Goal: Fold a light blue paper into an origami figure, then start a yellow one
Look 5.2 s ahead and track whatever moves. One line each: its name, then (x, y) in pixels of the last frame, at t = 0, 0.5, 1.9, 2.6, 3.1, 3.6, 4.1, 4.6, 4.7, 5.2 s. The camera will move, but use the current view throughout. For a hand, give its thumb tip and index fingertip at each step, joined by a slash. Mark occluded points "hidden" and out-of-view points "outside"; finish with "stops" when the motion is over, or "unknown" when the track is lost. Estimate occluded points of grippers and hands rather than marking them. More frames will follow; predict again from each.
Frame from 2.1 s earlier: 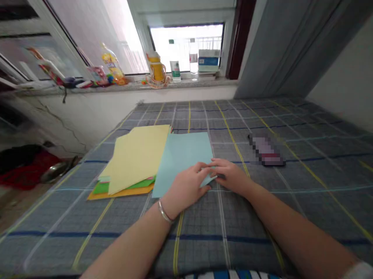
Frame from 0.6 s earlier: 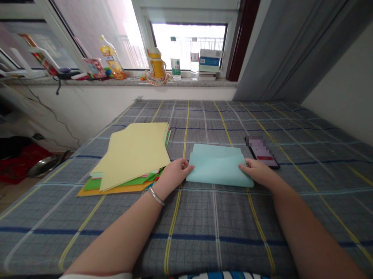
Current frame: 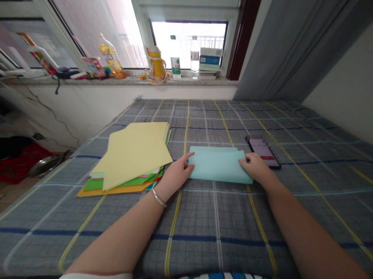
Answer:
light blue paper sheet: (217, 164) (213, 171) (214, 169) (213, 168) (213, 172) (215, 172) (215, 174) stops
left hand: (193, 166)/(194, 154) (190, 170)/(186, 161) (190, 159)/(182, 146) (191, 158)/(190, 156) (188, 162)/(186, 142) (188, 163)/(190, 148) (190, 160)/(190, 152) stops
right hand: (239, 160)/(244, 163) (234, 163)/(239, 167) (234, 160)/(236, 160) (236, 159)/(241, 144) (237, 158)/(236, 150) (238, 157)/(239, 149) (238, 156)/(239, 150) (241, 155)/(239, 152) (241, 154)/(239, 152) (237, 155)/(236, 153)

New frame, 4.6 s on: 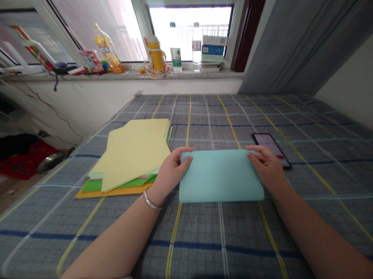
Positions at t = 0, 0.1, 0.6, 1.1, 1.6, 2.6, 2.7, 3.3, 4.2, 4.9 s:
light blue paper sheet: (221, 175) (221, 175) (220, 176) (221, 179) (219, 166) (219, 168) (219, 169) (217, 171) stops
left hand: (193, 159)/(192, 152) (193, 160)/(193, 153) (192, 160)/(193, 151) (192, 160)/(193, 157) (191, 151)/(195, 150) (199, 158)/(206, 155) (201, 160)/(206, 156) (214, 173)/(207, 156) (215, 192)/(213, 158) (203, 196)/(206, 164)
right hand: (247, 154)/(245, 151) (248, 154)/(245, 151) (244, 155)/(242, 152) (240, 157)/(238, 155) (238, 152)/(236, 151) (238, 153)/(236, 153) (239, 153)/(236, 153) (216, 179)/(211, 160) (219, 195)/(215, 157) (236, 195)/(229, 159)

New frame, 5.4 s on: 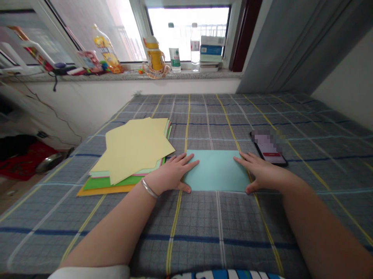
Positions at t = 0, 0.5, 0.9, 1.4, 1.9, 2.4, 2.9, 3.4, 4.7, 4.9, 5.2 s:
left hand: (189, 192)/(198, 162) (188, 191)/(196, 161) (203, 174)/(198, 156) (201, 166)/(196, 150) (202, 165)/(199, 151) (188, 147)/(188, 145) (189, 149)/(191, 143) (192, 151)/(193, 148) (217, 168)/(220, 157) (218, 169)/(225, 160) (223, 182)/(224, 160)
right hand: (249, 191)/(235, 159) (248, 189)/(237, 159) (236, 159)/(238, 149) (235, 156)/(240, 161) (236, 156)/(240, 161) (237, 149)/(242, 154) (242, 146)/(247, 150) (244, 145)/(248, 149) (234, 149)/(237, 153) stops

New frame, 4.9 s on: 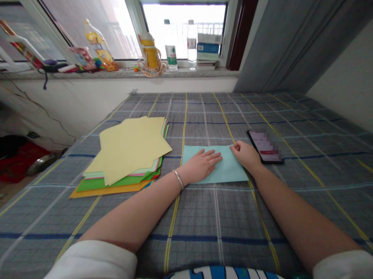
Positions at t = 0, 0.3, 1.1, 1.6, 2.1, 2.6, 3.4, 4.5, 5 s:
light blue paper sheet: (213, 164) (213, 163) (213, 163) (213, 164) (212, 164) (212, 164) (212, 165) (209, 156) (209, 154)
left hand: (216, 168)/(222, 159) (221, 181)/(222, 159) (230, 184)/(224, 159) (230, 182)/(224, 160) (239, 182)/(225, 162) (251, 181)/(231, 159) (194, 182)/(195, 159) (206, 172)/(208, 166) (209, 169)/(205, 170)
right hand: (232, 147)/(234, 151) (232, 147)/(234, 151) (232, 147)/(234, 151) (231, 147)/(234, 151) (231, 147)/(234, 151) (231, 147)/(234, 150) (231, 147)/(234, 151) (217, 174)/(217, 171) (214, 167)/(215, 171)

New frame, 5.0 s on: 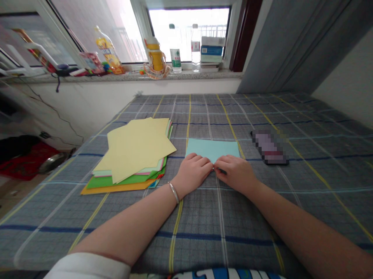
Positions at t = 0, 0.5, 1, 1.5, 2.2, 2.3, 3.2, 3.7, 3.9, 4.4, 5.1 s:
light blue paper sheet: (213, 154) (208, 153) (208, 150) (205, 152) (203, 154) (205, 153) (218, 150) (219, 150) (219, 150) (210, 148) (209, 150)
left hand: (213, 169)/(209, 170) (208, 165)/(205, 166) (204, 162)/(201, 164) (203, 164)/(202, 166) (212, 169)/(208, 169) (211, 169)/(207, 168) (189, 160)/(187, 161) (197, 163)/(193, 163) (196, 162)/(195, 161) (186, 157)/(185, 157) (190, 159)/(187, 150)
right hand: (218, 167)/(219, 171) (231, 160)/(228, 162) (246, 152)/(242, 152) (221, 168)/(222, 168) (218, 168)/(218, 170) (221, 167)/(219, 169) (239, 163)/(238, 165) (237, 164)/(236, 165) (236, 164)/(235, 165) (237, 163)/(236, 165) (235, 165)/(227, 157)

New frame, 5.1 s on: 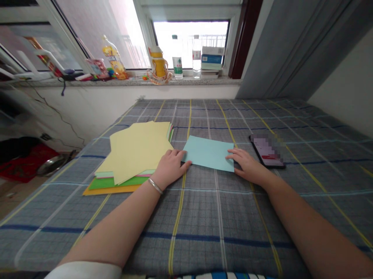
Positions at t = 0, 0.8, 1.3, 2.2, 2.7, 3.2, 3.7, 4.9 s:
light blue paper sheet: (209, 153) (206, 152) (209, 153) (221, 169) (222, 170) (218, 172) (217, 175) (217, 177)
left hand: (190, 162)/(187, 153) (187, 155)/(184, 142) (203, 162)/(202, 150) (209, 170)/(217, 161) (209, 178)/(217, 174) (207, 168)/(213, 163) (209, 169)/(215, 165) (210, 170)/(210, 168)
right hand: (234, 168)/(226, 160) (231, 165)/(228, 164) (224, 168)/(221, 169) (223, 163)/(224, 162) (222, 162)/(222, 164) (219, 167)/(221, 168) stops

